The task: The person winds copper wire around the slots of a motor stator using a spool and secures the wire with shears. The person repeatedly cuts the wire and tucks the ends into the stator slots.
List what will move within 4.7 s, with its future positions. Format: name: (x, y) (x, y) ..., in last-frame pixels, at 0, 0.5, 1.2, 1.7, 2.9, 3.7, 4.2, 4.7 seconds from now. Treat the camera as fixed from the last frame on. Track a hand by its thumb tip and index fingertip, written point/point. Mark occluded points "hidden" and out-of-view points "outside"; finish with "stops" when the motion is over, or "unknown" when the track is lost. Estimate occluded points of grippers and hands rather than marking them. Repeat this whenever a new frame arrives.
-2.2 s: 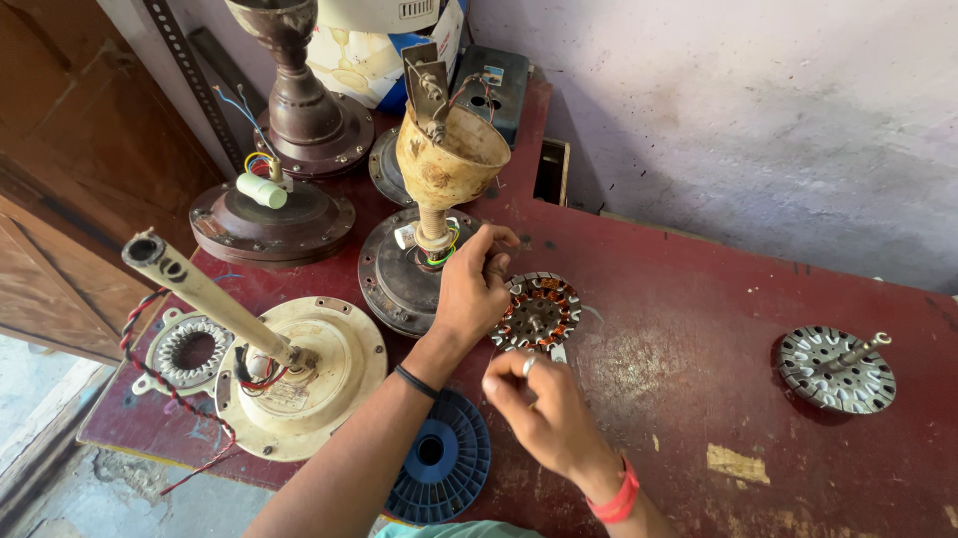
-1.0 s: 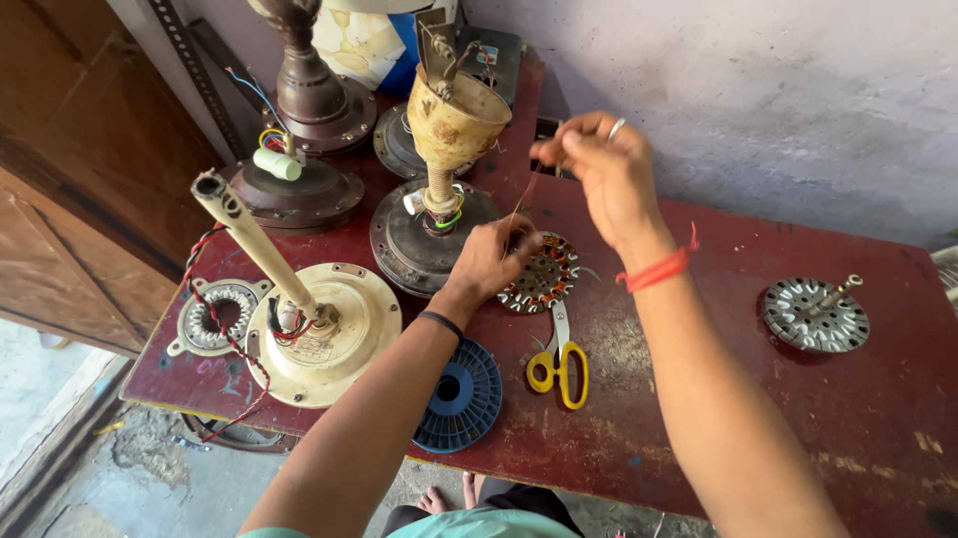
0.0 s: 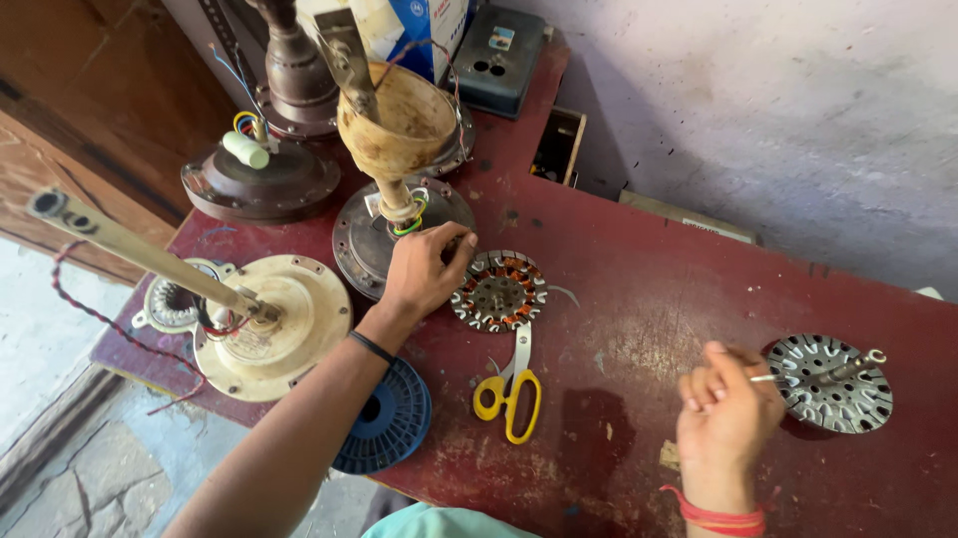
motor stator with copper windings: (498, 291) (498, 291) (496, 296) (483, 326) (502, 305) stops
left hand: (473, 239)/(468, 237) (593, 348)/(593, 313) (480, 245)/(467, 241) (486, 241)/(477, 252) (516, 260)/(515, 263) (519, 264)/(514, 262) (519, 259)/(512, 256) (499, 237)/(501, 236)
right hand: (713, 352)/(721, 354) (741, 318)/(737, 335) (508, 265)/(533, 226) (489, 336)/(492, 315) (502, 332)/(501, 323) (504, 318)/(509, 320) (515, 345)/(510, 308) (499, 328)/(514, 305)

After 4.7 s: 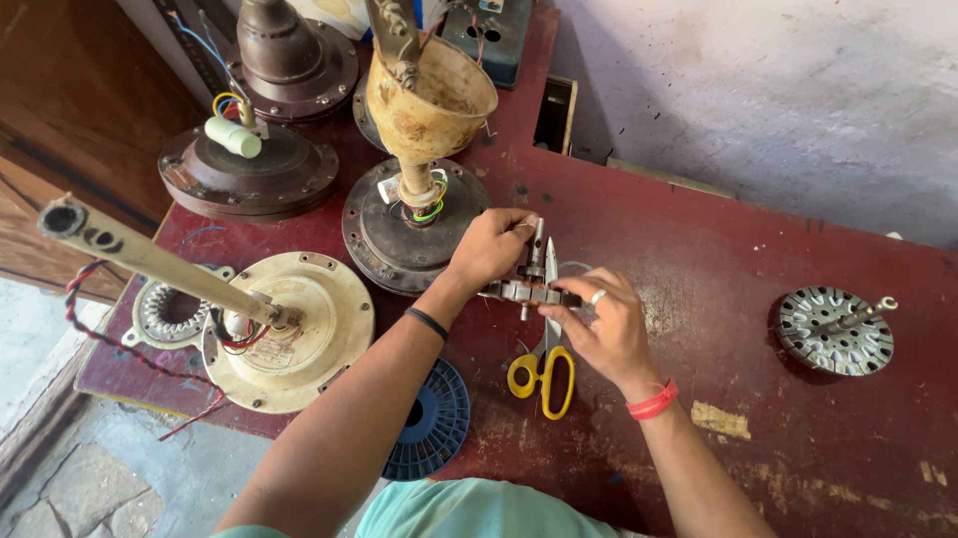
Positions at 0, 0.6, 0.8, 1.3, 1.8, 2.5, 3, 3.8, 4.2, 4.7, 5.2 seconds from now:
motor stator with copper windings: (530, 290) (538, 266) (545, 262) (551, 257) (547, 260) (546, 261) (548, 266) (547, 262) (548, 259) (543, 259) (540, 265)
thin copper wire strand: hidden hidden hidden (524, 186) (529, 189) hidden hidden (576, 209) (590, 235) (600, 223) (604, 217)
left hand: (534, 218)/(532, 217) (540, 230)/(554, 227) (532, 238)/(544, 205) (518, 207)/(540, 197) (525, 208)/(544, 201) (533, 210)/(542, 214) (563, 213)/(556, 213) (548, 236)/(545, 227) (548, 241)/(545, 226) (553, 238)/(537, 225) (557, 255)/(555, 233)
right hand: (540, 313)/(554, 289) (566, 253)/(567, 235) (563, 247)/(562, 234) (580, 234)/(576, 206) (568, 248)/(561, 220) (653, 231)/(655, 204) (597, 244)/(595, 233) (596, 183)/(591, 186) (594, 196)/(593, 203) (621, 167)/(618, 175) (614, 173)/(613, 182)

